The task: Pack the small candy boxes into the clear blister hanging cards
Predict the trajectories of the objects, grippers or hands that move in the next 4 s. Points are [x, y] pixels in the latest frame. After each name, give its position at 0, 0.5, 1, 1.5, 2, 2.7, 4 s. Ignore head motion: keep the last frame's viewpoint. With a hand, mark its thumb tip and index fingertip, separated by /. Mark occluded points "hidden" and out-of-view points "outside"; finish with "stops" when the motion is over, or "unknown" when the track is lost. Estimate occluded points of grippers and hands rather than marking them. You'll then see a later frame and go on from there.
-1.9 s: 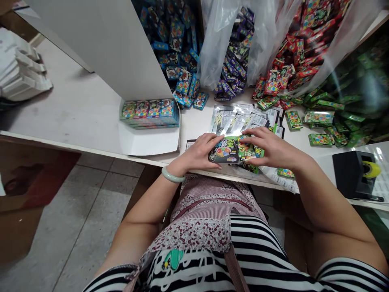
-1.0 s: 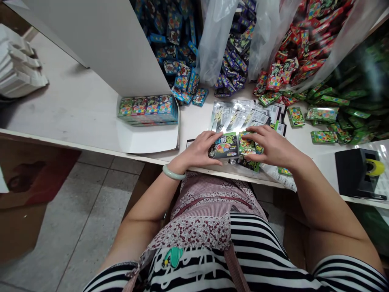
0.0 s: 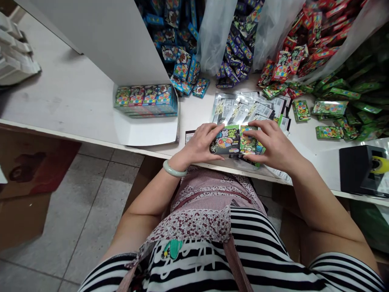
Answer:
black and green hanging card pouch: [227, 140] [231, 141] [222, 132] [219, 134] [223, 135] [225, 141] [221, 131]
small red candy box: hidden hidden [283, 65] [285, 72] [256, 115] [247, 140] hidden
left hand: [225, 161]/[226, 124] [227, 159]/[226, 123] [220, 154]/[218, 121] [217, 152]/[216, 119] [220, 152]/[219, 120] [222, 158]/[223, 124] [222, 153]/[217, 117]
right hand: [245, 152]/[241, 134] [239, 144]/[237, 130] [274, 73]/[288, 60] [279, 79]/[276, 80] [256, 125]/[256, 106] [249, 150]/[235, 131] [236, 92]/[236, 85]

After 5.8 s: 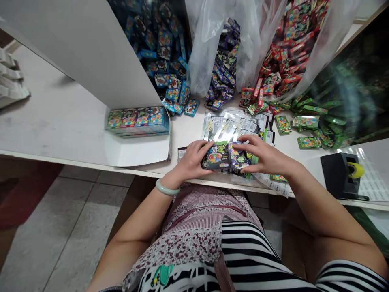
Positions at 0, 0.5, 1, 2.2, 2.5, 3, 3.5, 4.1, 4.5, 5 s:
black and green hanging card pouch: [217, 156] [218, 156] [216, 153] [217, 154] [217, 154] [221, 156] [212, 150] [199, 151] [196, 150] [203, 147]
small blue candy box: [191, 107] [191, 107] [191, 107] [191, 107] [191, 107] [191, 107] [191, 107] [193, 113] [201, 108] [243, 139]
left hand: [215, 172]/[215, 141] [215, 177]/[217, 143] [215, 174]/[214, 139] [215, 171]/[215, 137] [214, 170]/[213, 136] [217, 171]/[216, 139] [217, 171]/[207, 134] [207, 175]/[188, 136] [204, 171]/[189, 136] [208, 166]/[198, 134]
right hand: [242, 169]/[232, 147] [240, 167]/[228, 148] [238, 164]/[231, 143] [235, 168]/[231, 147] [233, 165]/[227, 143] [229, 168]/[225, 140] [224, 131]/[220, 124] [193, 120]/[191, 110] [199, 117]/[197, 100] [241, 154]/[242, 138]

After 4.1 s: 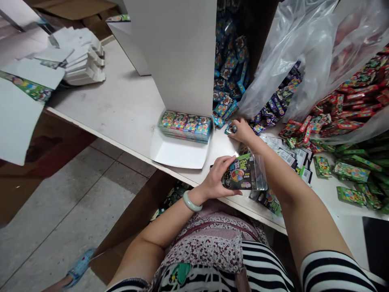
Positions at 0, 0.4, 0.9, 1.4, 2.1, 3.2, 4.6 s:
black and green hanging card pouch: [243, 173] [238, 171] [243, 169] [253, 182] [254, 172] [252, 213] [254, 215]
small blue candy box: [231, 129] [246, 128] [289, 174] [283, 189] [267, 170] [257, 191] [261, 191]
left hand: [242, 199]/[237, 157] [240, 193]/[236, 156] [243, 188]/[243, 155] [247, 198]/[257, 166] [253, 191]/[252, 157] [249, 207]/[251, 187] [253, 189]/[254, 180]
right hand: [230, 135]/[230, 126] [244, 138]/[244, 121] [285, 190]/[285, 172] [279, 206]/[277, 186] [268, 196]/[268, 174] [259, 200]/[258, 190] [271, 196]/[271, 189]

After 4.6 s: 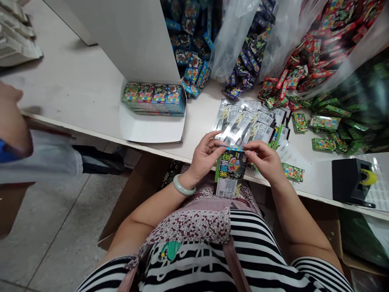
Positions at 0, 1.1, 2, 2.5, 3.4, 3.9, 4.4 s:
left hand: [227, 148]/[227, 140] [232, 151]/[228, 151] [229, 160]/[230, 157] [229, 156]/[229, 150] [227, 150]/[225, 147] [229, 149]/[227, 145] [230, 151]/[228, 148]
right hand: [244, 152]/[245, 146] [241, 152]/[244, 154] [242, 160]/[242, 160] [243, 155]/[240, 153] [294, 144]/[291, 142] [288, 144]/[286, 145] [294, 144]/[295, 147]

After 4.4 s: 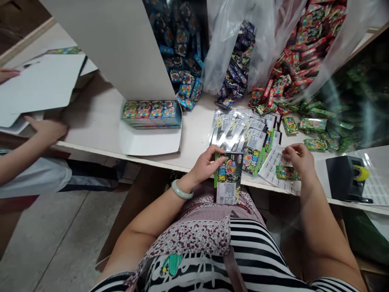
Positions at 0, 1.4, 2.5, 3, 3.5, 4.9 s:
black and green hanging card pouch: [253, 151] [253, 151] [253, 151] [253, 151] [252, 153] [228, 148]
left hand: [225, 158]/[223, 155] [217, 178]/[221, 171] [226, 151]/[228, 136] [238, 161]/[236, 140] [238, 157]/[237, 137] [233, 148]/[234, 136]
right hand: [287, 147]/[288, 149] [233, 150]/[235, 150] [250, 133]/[252, 124] [242, 143]/[246, 127] [244, 135]/[247, 128] unknown

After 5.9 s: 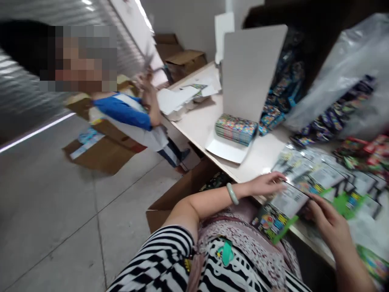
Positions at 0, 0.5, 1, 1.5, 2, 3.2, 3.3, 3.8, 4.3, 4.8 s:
black and green hanging card pouch: [282, 211] [297, 205] [300, 207] [295, 208] [321, 214] [351, 201] stops
white sheet of label stickers: [367, 239] [367, 239] [367, 239] [367, 239] [367, 239] outside outside outside outside outside
left hand: [289, 189]/[290, 182] [289, 179]/[288, 177] [300, 183]/[293, 181] [292, 192]/[291, 190] [290, 181]/[289, 173] [372, 229]/[379, 217] [376, 227]/[385, 216] [384, 222]/[387, 214] [388, 212]/outside outside

